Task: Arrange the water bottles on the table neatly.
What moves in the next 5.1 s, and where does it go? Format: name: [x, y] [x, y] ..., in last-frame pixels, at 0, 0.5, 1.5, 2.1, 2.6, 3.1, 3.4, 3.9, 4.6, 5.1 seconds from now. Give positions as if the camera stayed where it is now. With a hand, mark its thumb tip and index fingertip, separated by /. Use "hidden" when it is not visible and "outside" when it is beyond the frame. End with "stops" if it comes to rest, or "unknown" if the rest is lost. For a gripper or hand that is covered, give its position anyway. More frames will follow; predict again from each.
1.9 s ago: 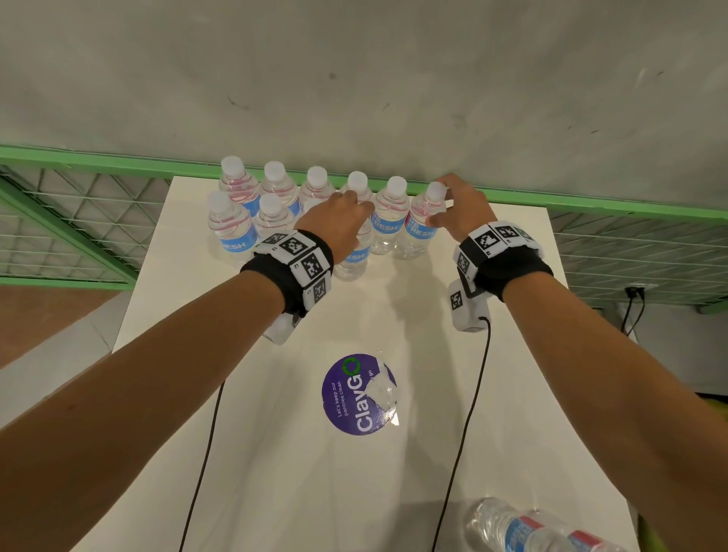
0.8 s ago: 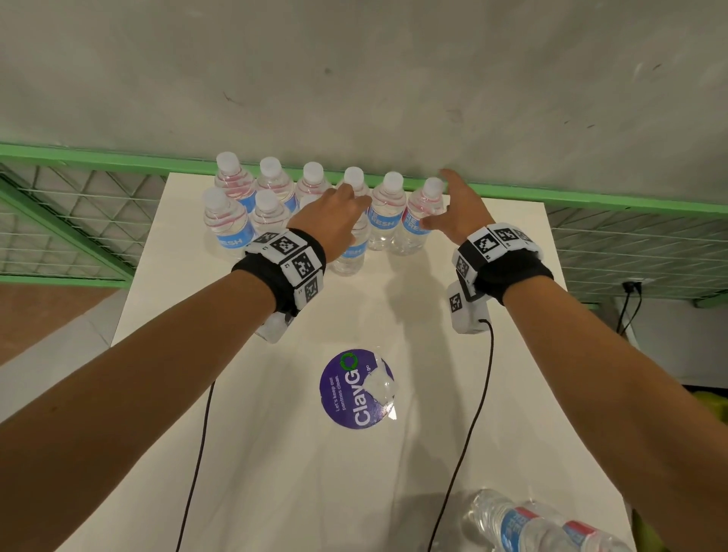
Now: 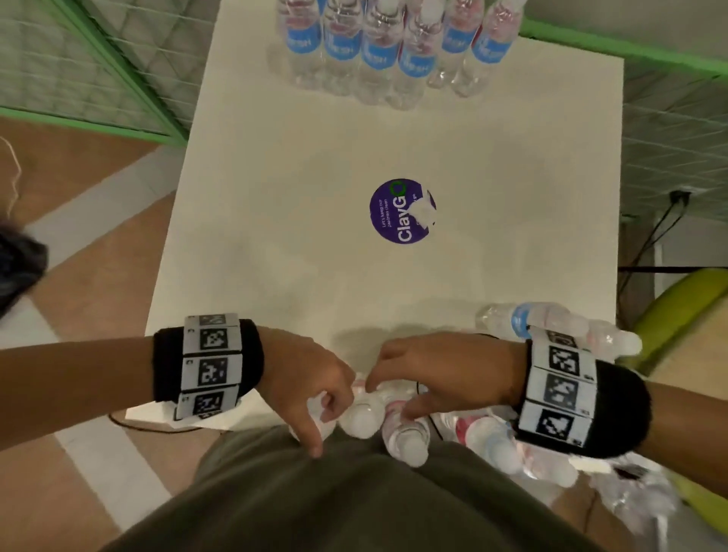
small water bottle: [315, 417] [315, 409] [323, 155] [317, 139] [314, 124] [298, 70] [296, 65] stops
small water bottle: [362, 412] [363, 396] [380, 170] [383, 155] [402, 144] [456, 78] [454, 67] stops
left hand: [327, 457]/[327, 422] [315, 419]/[336, 406] [331, 136]/[329, 113] [325, 124]/[334, 106] [317, 113]/[321, 84] [297, 64]/[303, 23] [292, 57]/[301, 14] [284, 52]/[301, 10] [282, 55]/[301, 15] [304, 76]/[312, 18]
right hand: [397, 413]/[363, 386] [362, 431]/[352, 400] [377, 140]/[388, 129] [387, 127]/[380, 115] [405, 136]/[406, 108] [459, 69]/[473, 34] [454, 58]/[471, 23] [457, 56]/[471, 20] [457, 60]/[471, 22] [459, 78]/[478, 25]

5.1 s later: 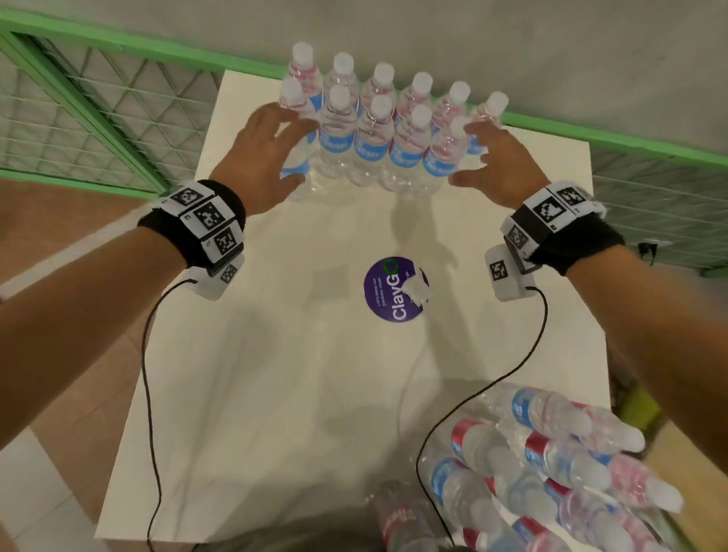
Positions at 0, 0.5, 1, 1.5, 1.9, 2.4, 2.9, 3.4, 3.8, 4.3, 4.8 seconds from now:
small water bottle: [400, 518] [406, 544] [388, 490] [319, 306] [323, 311] [328, 315] [337, 316] [343, 313] [331, 298] [322, 272] [329, 196]
small water bottle: [457, 489] [457, 489] [438, 469] [429, 401] [433, 433] [447, 515] [412, 393] [412, 313] [408, 303] [416, 286] [448, 226]
left hand: [302, 178]/[310, 129] outside [403, 539]/[418, 534] [319, 329]/[338, 318] [319, 327]/[339, 319] [326, 333]/[346, 325] [342, 328]/[361, 310] [353, 324]/[363, 304] [346, 299]/[353, 285] [330, 253]/[337, 234] [337, 192]/[342, 163]
right hand: [449, 180]/[464, 134] outside/[450, 526] [453, 512]/[431, 479] [444, 426]/[420, 421] [462, 458]/[430, 453] [453, 518]/[424, 506] [435, 392]/[415, 382] [441, 352]/[431, 341] [427, 312]/[422, 294] [437, 272]/[430, 253] [461, 231]/[459, 199]

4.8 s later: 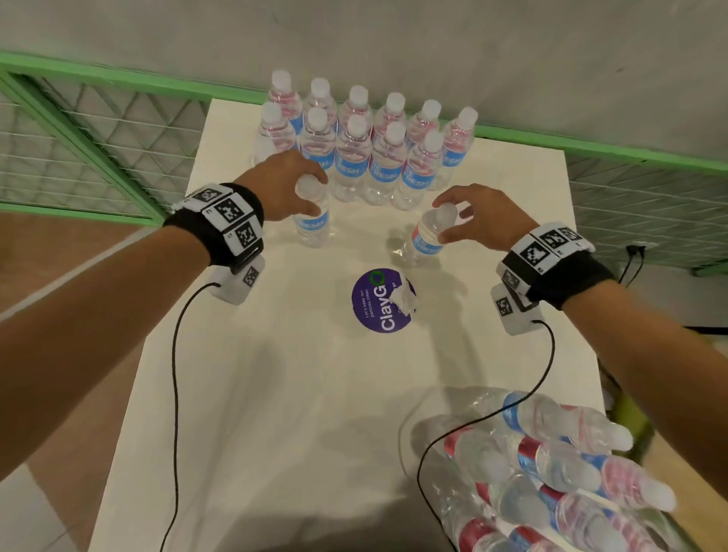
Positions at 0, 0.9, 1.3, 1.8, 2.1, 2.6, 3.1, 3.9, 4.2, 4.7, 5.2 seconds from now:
small water bottle: [312, 212] [313, 191] [313, 185] [312, 185] [311, 179] stops
small water bottle: [429, 236] [452, 194] [454, 177] stops
small water bottle: [472, 453] [472, 453] [472, 453] [472, 453] [472, 453] [472, 453] [422, 373] [337, 239] [339, 231] [308, 226] [267, 215]
small water bottle: [529, 414] [529, 414] [529, 414] [529, 414] [529, 414] [529, 414] [507, 392] [398, 244] [400, 240] [375, 207] [351, 189]
left hand: [317, 208]/[322, 180] [312, 175]/[316, 150] [312, 168]/[315, 145] [311, 171]/[316, 142] [357, 208]/[364, 172] [469, 470]/[516, 469] [435, 371]/[444, 354] [342, 236]/[351, 217] [341, 225]/[352, 205] [303, 218]/[313, 201] [255, 210]/[270, 188]
right hand: [439, 239]/[436, 209] [459, 190]/[469, 168] [461, 172]/[473, 149] [460, 169]/[473, 145] [465, 201]/[478, 174] [519, 416]/[515, 389] [528, 390]/[522, 377] [397, 242]/[393, 217] [402, 230]/[403, 212] [379, 195]/[378, 177] [355, 180]/[350, 157]

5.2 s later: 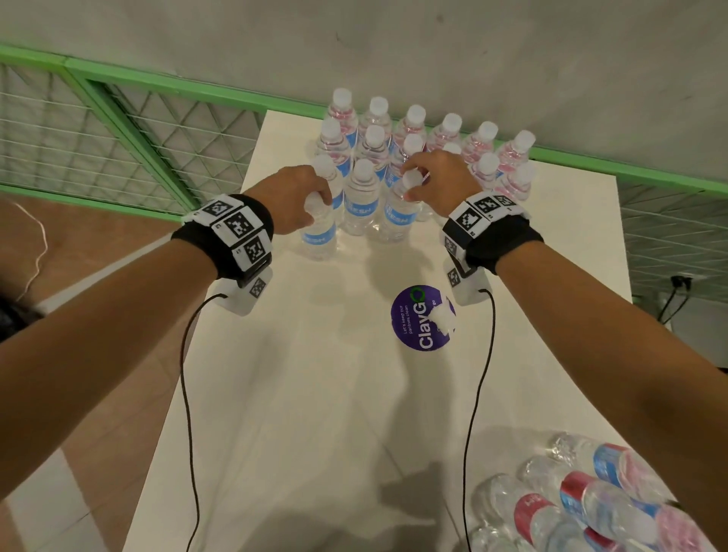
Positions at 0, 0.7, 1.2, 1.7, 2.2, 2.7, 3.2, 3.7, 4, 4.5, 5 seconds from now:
small water bottle: [317, 226] [315, 224] [314, 224] [317, 226] [335, 232] stops
small water bottle: [538, 518] [538, 518] [538, 518] [538, 518] [538, 518] [540, 539] [452, 350] [390, 271] [377, 252] [364, 234] [361, 233]
small water bottle: [591, 500] [591, 500] [591, 500] [591, 500] [591, 500] [608, 510] [518, 376] [436, 265] [441, 239] [435, 222] [433, 215]
left hand: [311, 222]/[326, 202] [316, 219]/[326, 198] [316, 221]/[327, 197] [317, 223]/[326, 197] [526, 440]/[535, 419] outside [454, 333]/[475, 325] [386, 273]/[401, 251] [371, 239]/[384, 224] [366, 225]/[370, 203] [356, 223]/[367, 203]
right hand: [409, 198]/[404, 176] [399, 197]/[400, 175] [399, 199]/[400, 174] [409, 209]/[410, 167] [575, 435]/[568, 403] [608, 539]/[613, 509] [543, 374]/[547, 361] [444, 273]/[446, 244] [452, 235]/[446, 215] [446, 215]/[447, 192] [445, 208]/[445, 184]

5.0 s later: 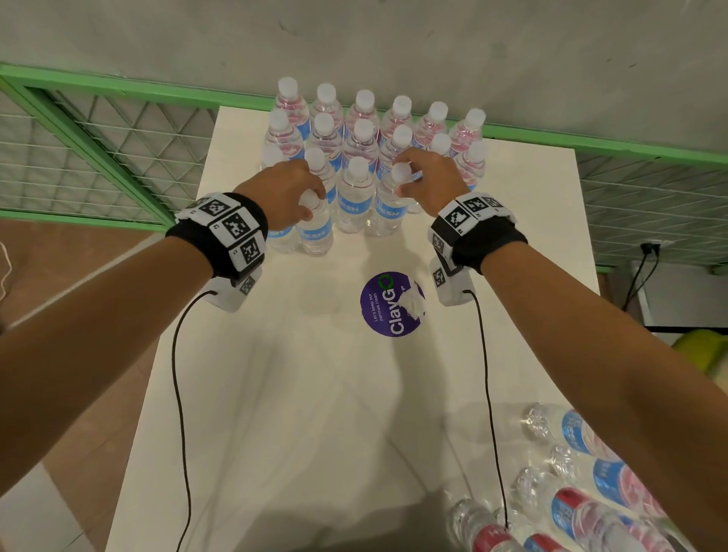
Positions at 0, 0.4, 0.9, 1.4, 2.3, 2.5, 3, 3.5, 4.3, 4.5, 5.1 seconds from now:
small water bottle: [314, 223] [313, 223] [329, 239] stops
small water bottle: [487, 535] [487, 535] [487, 535] [487, 535] [451, 376] [392, 301] [356, 241] [353, 230] [353, 230] [354, 231] [364, 240]
small water bottle: [572, 430] [572, 430] [572, 430] [572, 430] [517, 361] [463, 300] [414, 242] [428, 213] [425, 204] stops
left hand: [310, 214]/[321, 192] [308, 213]/[319, 190] [328, 227]/[343, 190] [589, 510]/[592, 492] [476, 377]/[487, 361] [407, 295]/[416, 280] [362, 250]/[368, 222] [352, 224]/[364, 202] [352, 226]/[363, 202] [352, 227]/[363, 204] [461, 305]/[475, 278]
right hand: [400, 192]/[398, 168] [397, 191]/[399, 168] [416, 208]/[423, 170] [651, 446]/[645, 408] [552, 367]/[550, 351] [488, 303]/[487, 285] [412, 252]/[419, 226] [434, 214]/[436, 182] [431, 206]/[431, 171] [431, 206]/[432, 170] [554, 281]/[558, 248]

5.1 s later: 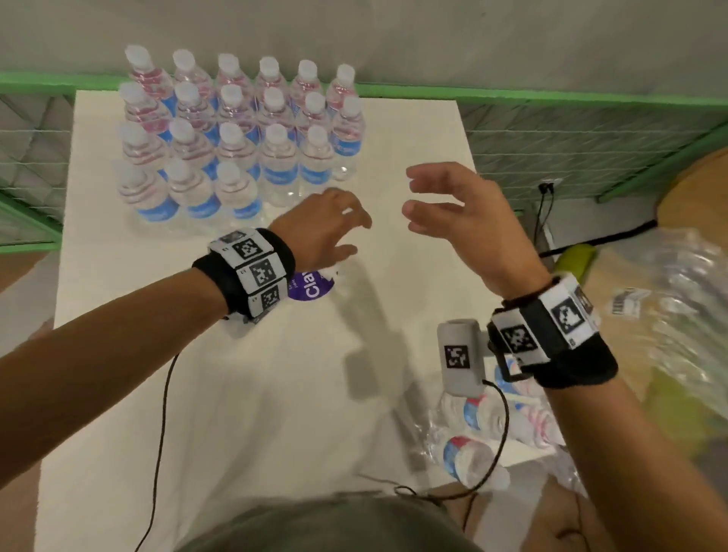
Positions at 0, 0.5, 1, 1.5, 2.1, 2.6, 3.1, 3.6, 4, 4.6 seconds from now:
small water bottle: [478, 412] [498, 424] [421, 304] [286, 207] [287, 207] [286, 206] [286, 199] [285, 196] [284, 195] [302, 210]
small water bottle: [514, 381] [525, 375] [466, 325] [356, 210] [354, 193] [354, 196] [354, 176] [350, 165] [349, 165] [373, 180]
left hand: [353, 251]/[364, 225] [498, 439]/[536, 427] [416, 286]/[434, 276] [283, 189]/[286, 174] [288, 205]/[299, 183] [292, 209]/[299, 179] [285, 200]/[295, 173] [283, 198]/[293, 171] [284, 199]/[294, 171] [413, 281]/[423, 258]
right hand: [406, 206]/[407, 177] [534, 400]/[534, 370] [482, 315]/[486, 301] [358, 189]/[362, 178] [349, 188]/[359, 167] [359, 190]/[362, 168] [367, 168]/[357, 145] [363, 158]/[353, 134] [364, 159]/[353, 126] [466, 256]/[467, 222]

